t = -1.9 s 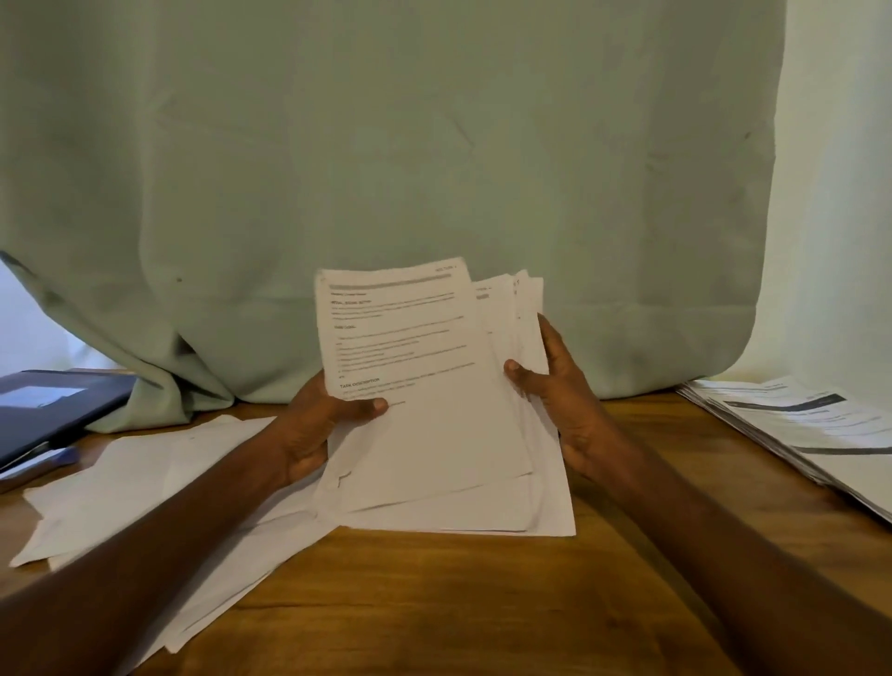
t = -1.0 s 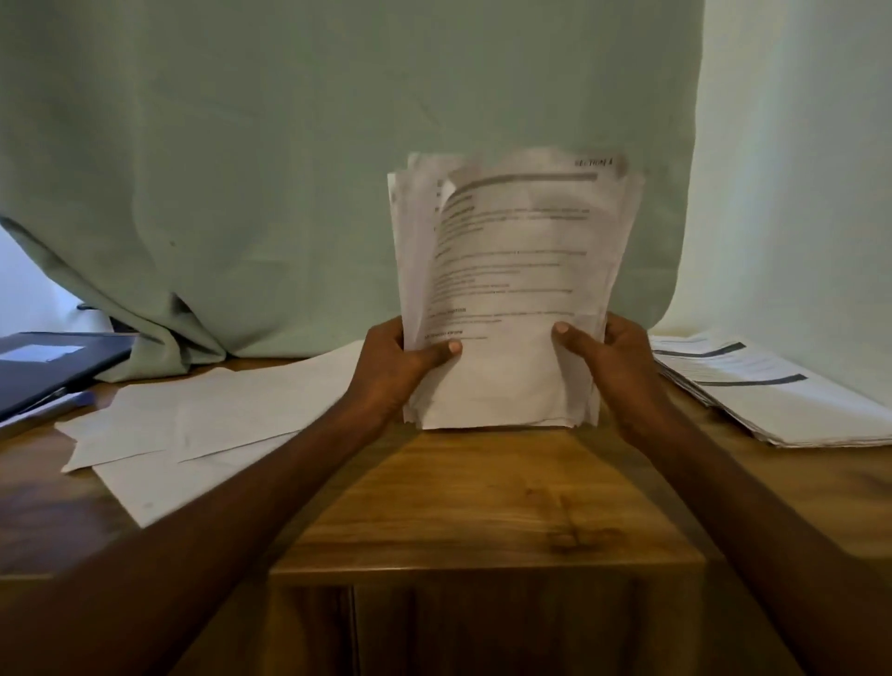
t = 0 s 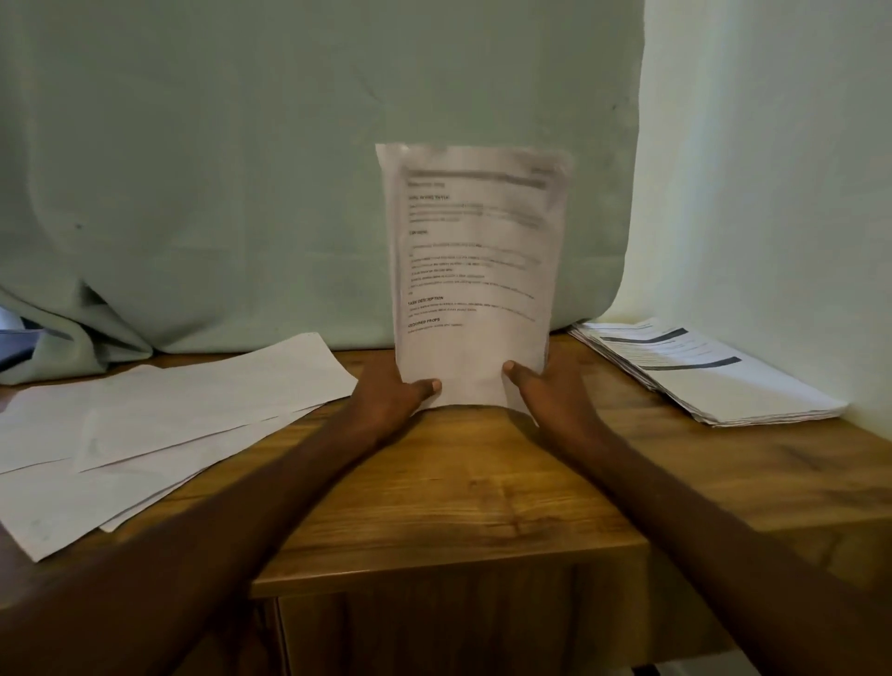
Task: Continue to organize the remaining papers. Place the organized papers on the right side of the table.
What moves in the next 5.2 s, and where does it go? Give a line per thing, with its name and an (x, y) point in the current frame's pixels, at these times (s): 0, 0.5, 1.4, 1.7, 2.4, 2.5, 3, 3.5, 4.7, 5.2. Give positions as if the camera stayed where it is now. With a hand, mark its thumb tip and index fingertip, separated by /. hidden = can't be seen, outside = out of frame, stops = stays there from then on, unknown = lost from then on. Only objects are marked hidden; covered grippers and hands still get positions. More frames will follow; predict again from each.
stack of printed papers: (474, 276) (473, 279) (478, 304) (529, 301) (780, 345) (794, 361) (804, 372) (496, 309) stops
printed sheet marked Section 1: (216, 399) (216, 399) (216, 399) (216, 399) (216, 399) (216, 399) (216, 399) (216, 399) (313, 388) (307, 344)
left hand: (440, 373)/(415, 349) (429, 361)/(420, 343) (419, 344)/(416, 329) (475, 347)/(473, 330) (701, 380)/(685, 390) (714, 392)/(696, 401) (701, 384)/(675, 405) (578, 370)/(573, 349) (295, 359)/(272, 359) (289, 329)/(324, 290)
right hand: (511, 357)/(521, 335) (514, 371)/(524, 353) (517, 382)/(529, 361) (586, 348)/(608, 335) (831, 368)/outside (831, 382)/(890, 363) (835, 379)/outside (693, 357)/(686, 327) (378, 361)/(405, 351) (389, 294)/(386, 291)

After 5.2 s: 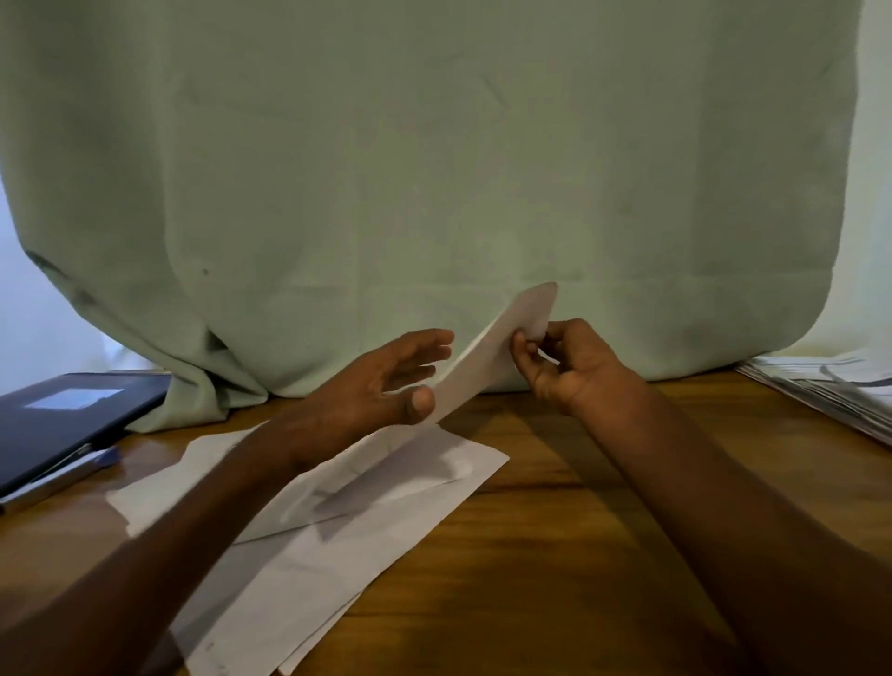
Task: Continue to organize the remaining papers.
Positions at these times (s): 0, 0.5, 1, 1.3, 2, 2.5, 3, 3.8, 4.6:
printed sheet marked Section 1: (439, 404) (371, 325) (357, 328) (402, 341) (390, 493) (306, 398) (284, 371) (244, 332) (306, 353)
printed sheet marked Section 3: (300, 505) (300, 505) (300, 505) (300, 505) (300, 505) (300, 505) (330, 487) (362, 386) (423, 280)
left hand: (440, 402)/(457, 336) (327, 319)/(332, 304) (312, 339)/(325, 325) (265, 290)/(269, 319) (357, 417)/(381, 409) (240, 376)/(237, 364) (229, 366)/(224, 352) (214, 336)/(224, 327) (251, 342)/(261, 323)
right hand: (525, 335)/(521, 330) (477, 315)/(477, 336) (403, 388)/(397, 377) (464, 395)/(452, 361) (464, 351)/(456, 340) (382, 441)/(424, 438) (438, 447)/(480, 419) (474, 376)/(465, 375) (498, 346)/(500, 329)

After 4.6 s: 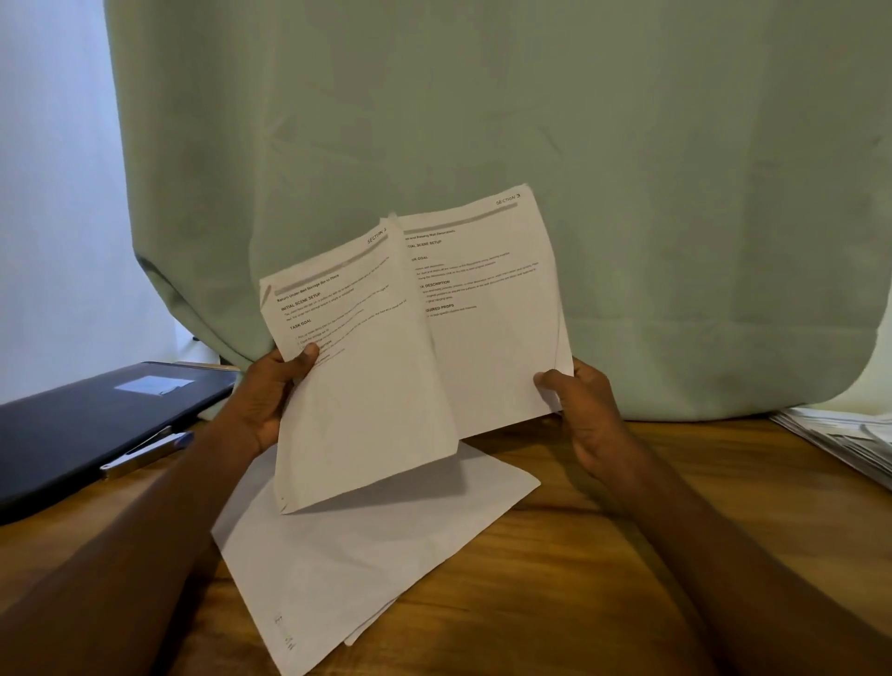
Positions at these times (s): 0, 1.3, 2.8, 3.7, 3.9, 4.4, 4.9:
printed sheet marked Section 1: (362, 365) (317, 344) (349, 355) (335, 370) (314, 369) (272, 340) (219, 316)
printed sheet marked Section 3: (481, 314) (611, 550) stops
printed sheet marked Section 4: (369, 537) (321, 564) (533, 319) (526, 431) (504, 470) stops
printed sheet titled Washing Vegetables: (362, 630) (362, 630) (362, 630) (362, 630) (362, 630) (328, 496) (329, 502)
left hand: (318, 351)/(326, 335) (285, 351)/(292, 341) (316, 346)/(328, 329) (295, 364)/(309, 351) (281, 370)/(289, 361) (252, 347)/(258, 346) (222, 342)/(243, 342)
right hand: (537, 375)/(541, 360) (404, 582)/(368, 496) (575, 298)/(577, 293) (515, 481)/(525, 462) (470, 443)/(481, 426) (328, 532)/(349, 483) (334, 517)/(352, 474)

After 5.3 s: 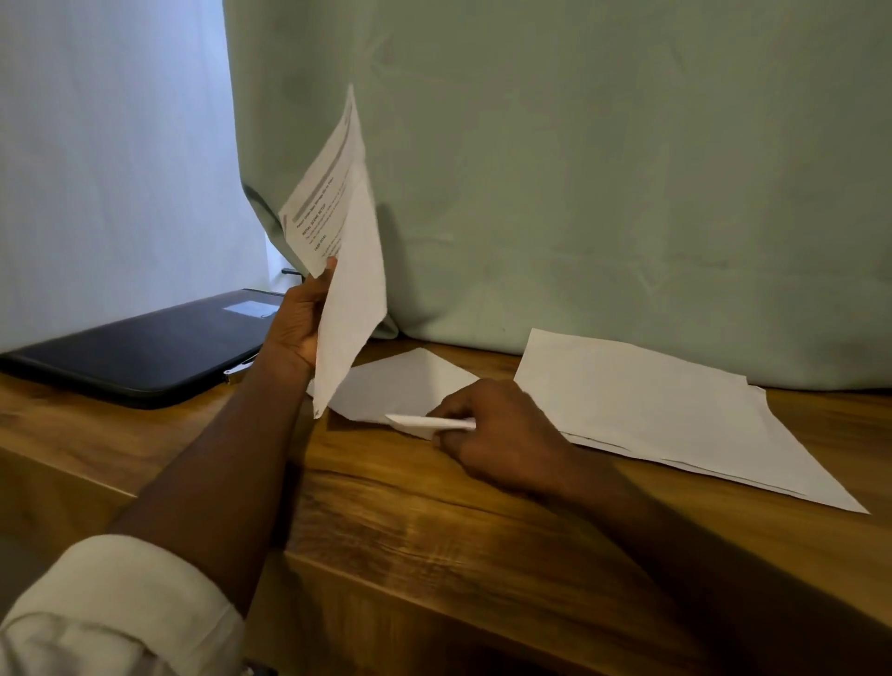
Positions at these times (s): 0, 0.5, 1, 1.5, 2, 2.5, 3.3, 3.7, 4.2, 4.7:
printed sheet marked Section 1: (341, 251) (363, 252) (385, 252) (490, 328) (503, 302) (503, 265) (463, 283) (430, 263) (425, 240) (471, 251)
printed sheet marked Section 4: (648, 404) (648, 404) (648, 404) (648, 404) (648, 404) (648, 404) (640, 416) (666, 378) (648, 265) (654, 267)
printed sheet titled Washing Vegetables: (404, 390) (515, 300) (541, 248) (577, 296) (569, 158) (592, 151) (400, 181) (339, 168) (447, 207) (558, 248)
right hand: (428, 438)/(422, 415) (581, 284)/(589, 278) (632, 267)/(629, 265) (566, 332)/(554, 331) (576, 324)/(578, 306) (551, 348)/(547, 328) (605, 451)/(584, 400) (586, 370)/(621, 357) (691, 214)/(682, 226) (725, 228)/(725, 255)

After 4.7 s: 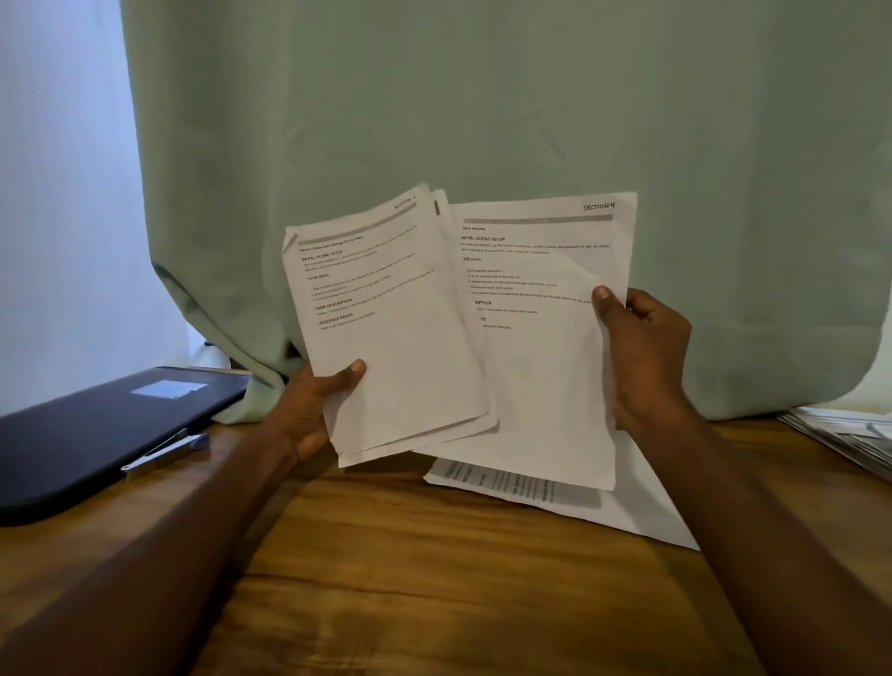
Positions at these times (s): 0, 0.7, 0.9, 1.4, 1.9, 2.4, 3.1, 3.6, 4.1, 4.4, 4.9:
printed sheet marked Section 1: (387, 321) (377, 314) (377, 313) (381, 331) (382, 350) (380, 349) (366, 320) (426, 337) (287, 318) (302, 320) (418, 335)
printed sheet marked Section 3: (599, 502) (599, 502) (599, 502) (599, 502) (599, 502) (563, 502) (567, 357) (520, 385) (295, 235) (320, 240) hidden
printed sheet marked Section 4: (537, 334) (542, 363) (531, 386) (387, 528) (346, 572) (346, 572) (346, 572) (346, 572) (341, 558) (384, 528) (525, 392)
printed sheet titled Washing Vegetables: (467, 314) (467, 296) (471, 295) (472, 327) (470, 341) (468, 335) (461, 296) (514, 336) hidden hidden hidden
left hand: (371, 368)/(366, 346) (363, 371)/(355, 345) (361, 370)/(356, 343) (362, 371)/(356, 353) (368, 390)/(371, 372) (369, 391)/(370, 368) (357, 370)/(366, 343) (406, 384)/(404, 361) (293, 360)/(281, 348) (310, 358)/(294, 345) (390, 372)/(386, 347)
right hand: (602, 291)/(604, 316) (609, 316)/(606, 314) (580, 334)/(580, 333) (458, 416)/(460, 421) (501, 479)/(506, 436) (578, 452)/(596, 437) (608, 326)/(618, 314) (523, 337)/(521, 334) (387, 474)/(429, 471) (422, 477)/(431, 466) (539, 344)/(530, 336)

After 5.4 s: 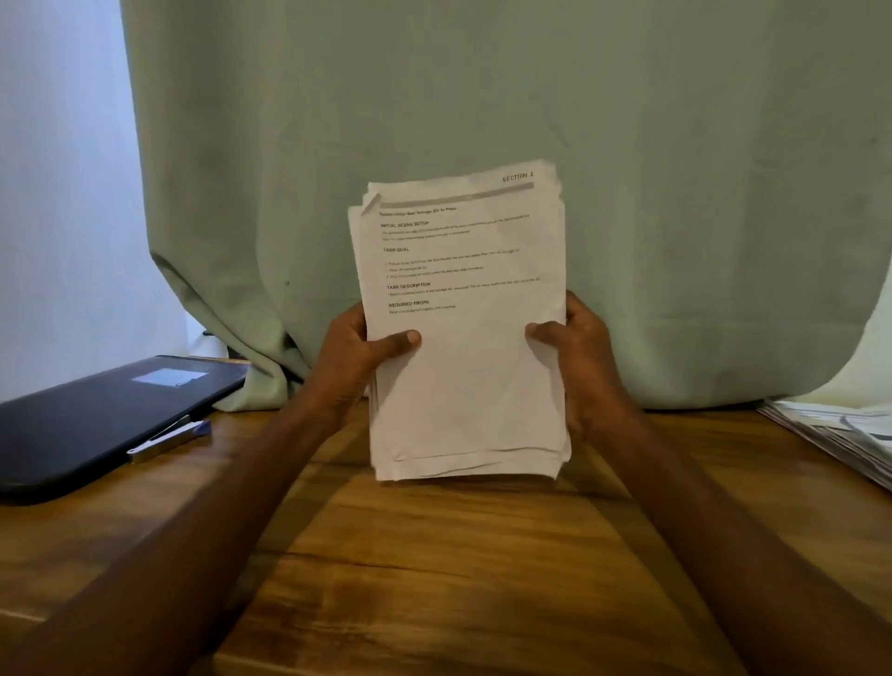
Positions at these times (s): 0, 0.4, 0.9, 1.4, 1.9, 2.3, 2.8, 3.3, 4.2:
printed sheet marked Section 1: (467, 318) (513, 361) (531, 320) (519, 334) (522, 313) (504, 326) (519, 357) (503, 438) (496, 462)
left hand: (418, 337)/(407, 301) (462, 401)/(452, 378) (478, 397)/(455, 380) (470, 415)/(450, 395) (470, 407)/(448, 381) (475, 424)/(451, 395) (483, 452)/(474, 409) (447, 388)/(446, 386) (402, 368)/(408, 383)
right hand: (525, 328)/(525, 293) (545, 387)/(554, 364) (565, 387)/(580, 371) (543, 420)/(552, 397) (535, 402)/(544, 382) (530, 419)/(541, 402) (567, 376)/(565, 367) (546, 424)/(539, 407) (536, 450)/(522, 431)

